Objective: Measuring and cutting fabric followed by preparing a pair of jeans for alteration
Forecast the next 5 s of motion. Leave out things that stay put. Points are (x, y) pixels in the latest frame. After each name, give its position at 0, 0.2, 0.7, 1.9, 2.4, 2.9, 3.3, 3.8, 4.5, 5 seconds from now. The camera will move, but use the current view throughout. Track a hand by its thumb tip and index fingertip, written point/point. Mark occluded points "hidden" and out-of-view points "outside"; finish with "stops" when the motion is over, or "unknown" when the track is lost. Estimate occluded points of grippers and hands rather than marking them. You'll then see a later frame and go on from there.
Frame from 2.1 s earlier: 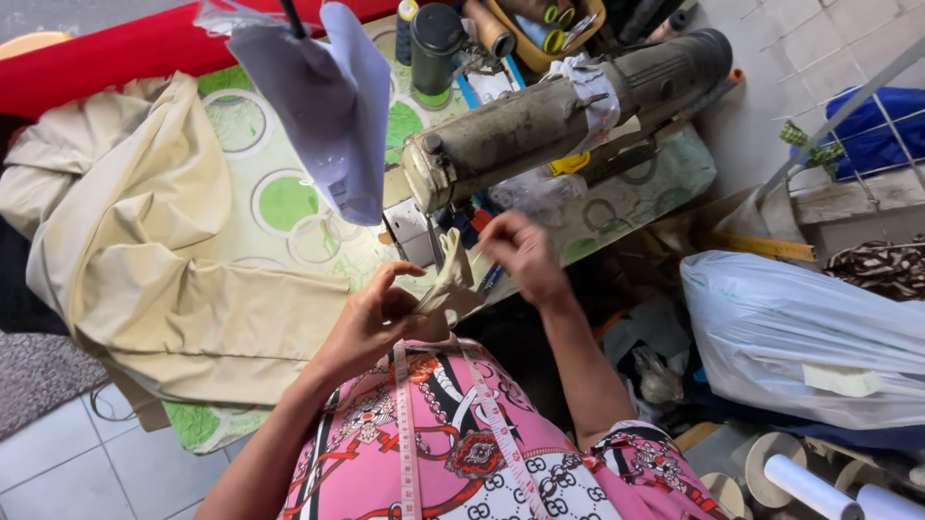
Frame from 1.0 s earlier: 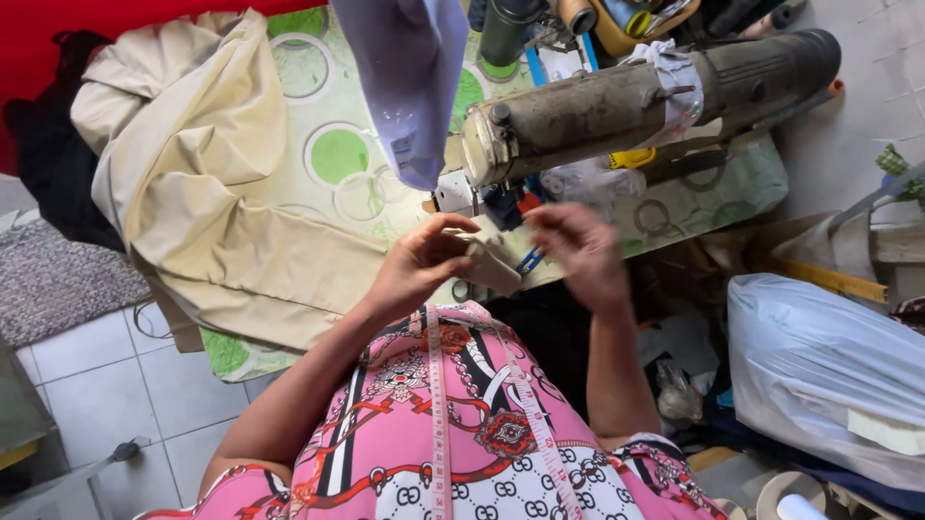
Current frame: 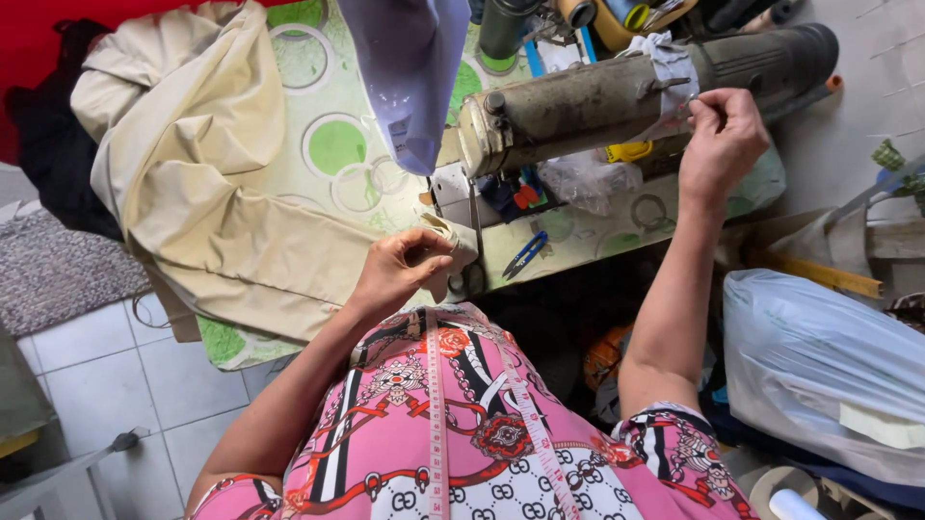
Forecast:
beige fabric offcuts: (449, 251) (451, 265) (483, 261) (594, 394) (676, 393) (674, 400) (676, 390) (681, 383) stops
beige trousers: (210, 181) (210, 181) (210, 181) (210, 181) (210, 181) (210, 181) (210, 181) (241, 184) (178, 121) outside
left hand: (449, 261)/(450, 250) (440, 261)/(449, 255) (478, 275)/(497, 261) (422, 376)/(406, 402) (432, 358)/(416, 386) (369, 304)/(366, 300) (283, 274)/(279, 266) (254, 215)/(188, 126) (144, 118)/(134, 119) outside
right hand: (697, 104)/(701, 107) (678, 107)/(682, 101) (501, 278)/(499, 232) (592, 400)/(597, 398) (670, 403)/(676, 406) (686, 427)/(681, 431) (690, 398)/(693, 406) (593, 361)/(616, 364) (416, 318)/(423, 303) (318, 320)/(327, 296)

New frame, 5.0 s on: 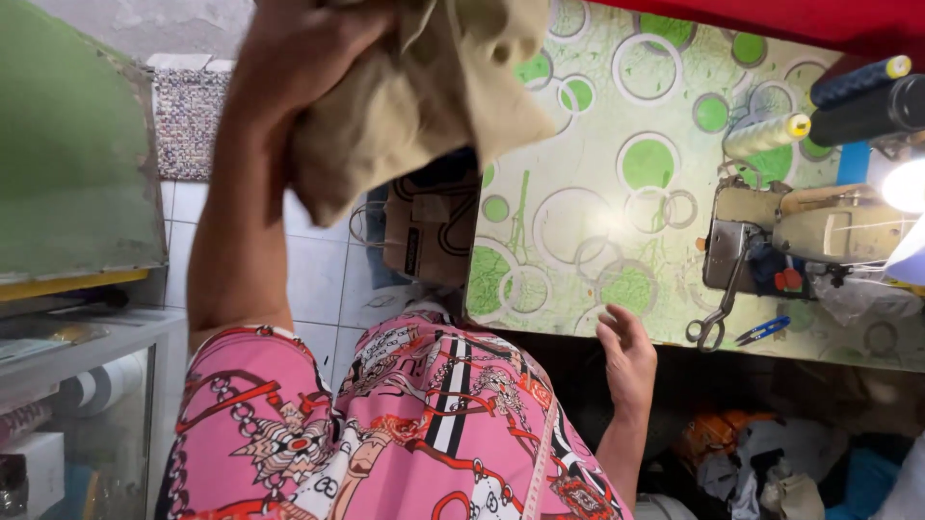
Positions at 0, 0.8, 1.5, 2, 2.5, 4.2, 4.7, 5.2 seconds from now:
beige trousers: (426, 87) (436, 209) (462, 195) (493, 253) stops
dark blue jeans: hidden (819, 412) (819, 412) (819, 412) outside outside (587, 405) (619, 250)
left hand: (399, 39)/(392, 1) (427, 159)/(430, 153) (455, 198)/(447, 176) (468, 195)/(466, 154) (563, 319)/(605, 302) unknown
right hand: (598, 325)/(608, 305) (428, 250)/(443, 226) (561, 363)/(567, 349) (561, 427)/(576, 419) outside outside/(523, 513) (521, 395)/(525, 385) (598, 343)/(646, 333)

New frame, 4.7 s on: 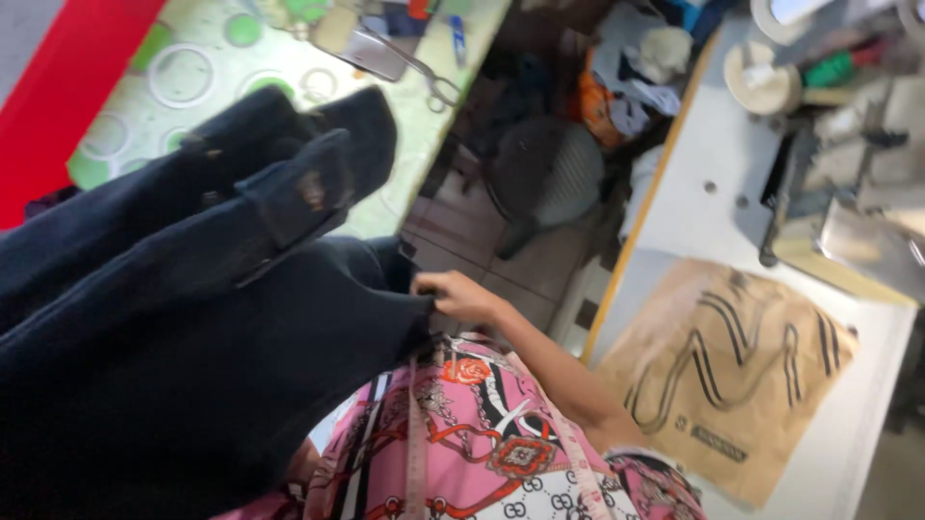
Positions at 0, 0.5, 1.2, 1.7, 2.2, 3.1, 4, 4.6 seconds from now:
dark blue jeans: (188, 318) (243, 196) (354, 212) (391, 228) (295, 182) (240, 138) (148, 126) (29, 43)
right hand: (423, 306)/(412, 300) (399, 221)/(404, 174) (389, 266)/(393, 236) (412, 235)/(411, 226) (376, 185)/(374, 167) (339, 194)/(335, 181) (390, 146)/(381, 137) (367, 95)/(361, 99)

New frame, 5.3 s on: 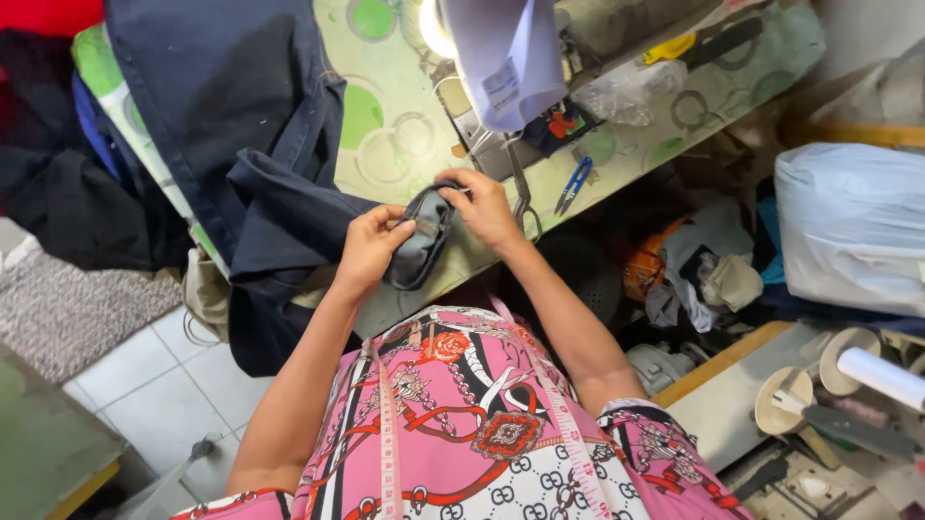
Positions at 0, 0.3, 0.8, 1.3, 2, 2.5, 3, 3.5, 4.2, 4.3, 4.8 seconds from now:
dark blue jeans: (267, 173) (270, 188) (273, 193) (268, 193) (263, 188) stops
blue thread snips: (574, 185) (565, 197) (569, 188) (436, 203) (430, 199) (462, 228) (463, 218) hidden hidden hidden hidden
left hand: (417, 225)/(416, 215) (421, 222)/(422, 214) (418, 205)/(419, 198) (413, 197)/(415, 189) (409, 193)/(411, 185) (416, 188)/(421, 182) (421, 195)/(424, 194) (416, 192)/(425, 190) (419, 196)/(427, 190) stops
right hand: (442, 188)/(436, 173) (569, 187)/(558, 162) (559, 199)/(572, 191) (433, 206)/(432, 198) (432, 202)/(425, 193) (439, 208)/(435, 204) stops

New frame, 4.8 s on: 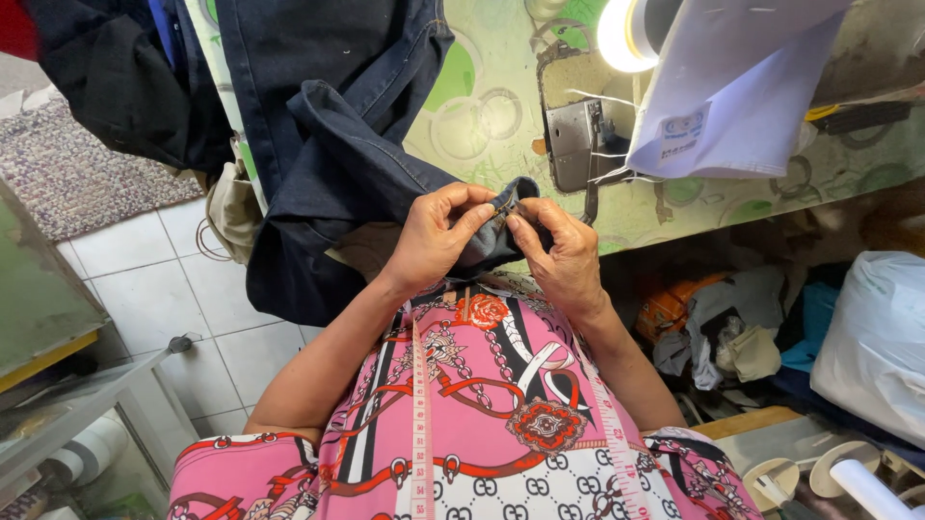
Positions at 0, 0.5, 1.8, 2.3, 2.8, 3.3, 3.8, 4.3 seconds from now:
blue thread snips: hidden hidden (544, 224) (557, 224) (620, 227) (634, 251) (646, 270) (519, 241)
left hand: (497, 204)/(506, 197) (498, 206)/(506, 199) (508, 219)/(507, 216) (510, 222)/(509, 218) (515, 216)/(511, 208) (440, 119)/(435, 112) (457, 151)/(490, 142) (453, 188)/(467, 179)
right hand: (513, 216)/(514, 212) (529, 213)/(526, 214) (518, 221)/(519, 218) (537, 215)/(539, 215) (605, 222)/(606, 217) outside/(913, 422) (610, 255)/(631, 236) (482, 245)/(498, 219)

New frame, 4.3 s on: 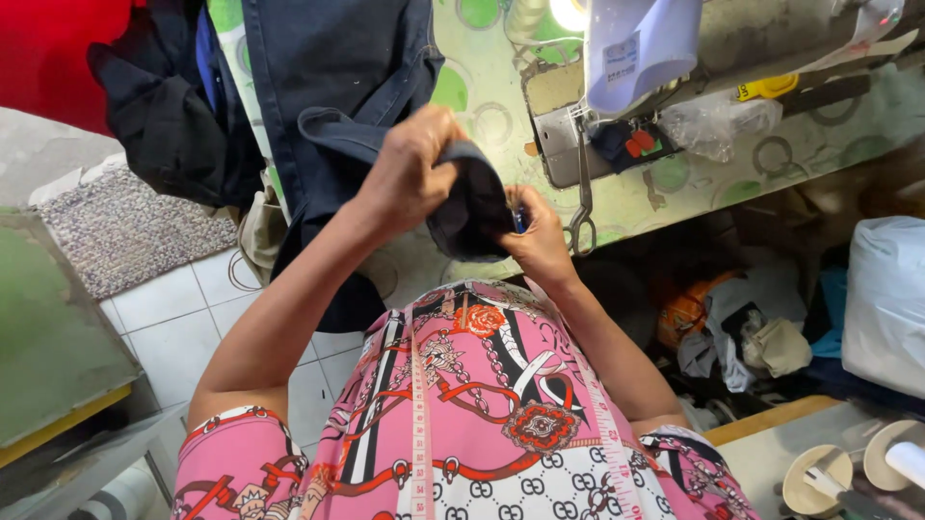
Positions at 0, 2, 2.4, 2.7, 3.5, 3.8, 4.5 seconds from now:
dark blue jeans: (347, 144) (358, 151) (356, 153) (356, 148) (372, 159) (369, 152) (365, 146)
blue thread snips: (519, 220) hidden (597, 218) (588, 213) (903, 276) (898, 266) (813, 216)
golden hem thread: hidden hidden hidden hidden (759, 229) (774, 212) hidden
left hand: (453, 162)/(463, 150) (431, 150)/(430, 157) (454, 141)/(466, 137) (457, 124)/(451, 113) (513, 206)/(500, 155) (522, 200)/(507, 152) (514, 190)/(512, 175)

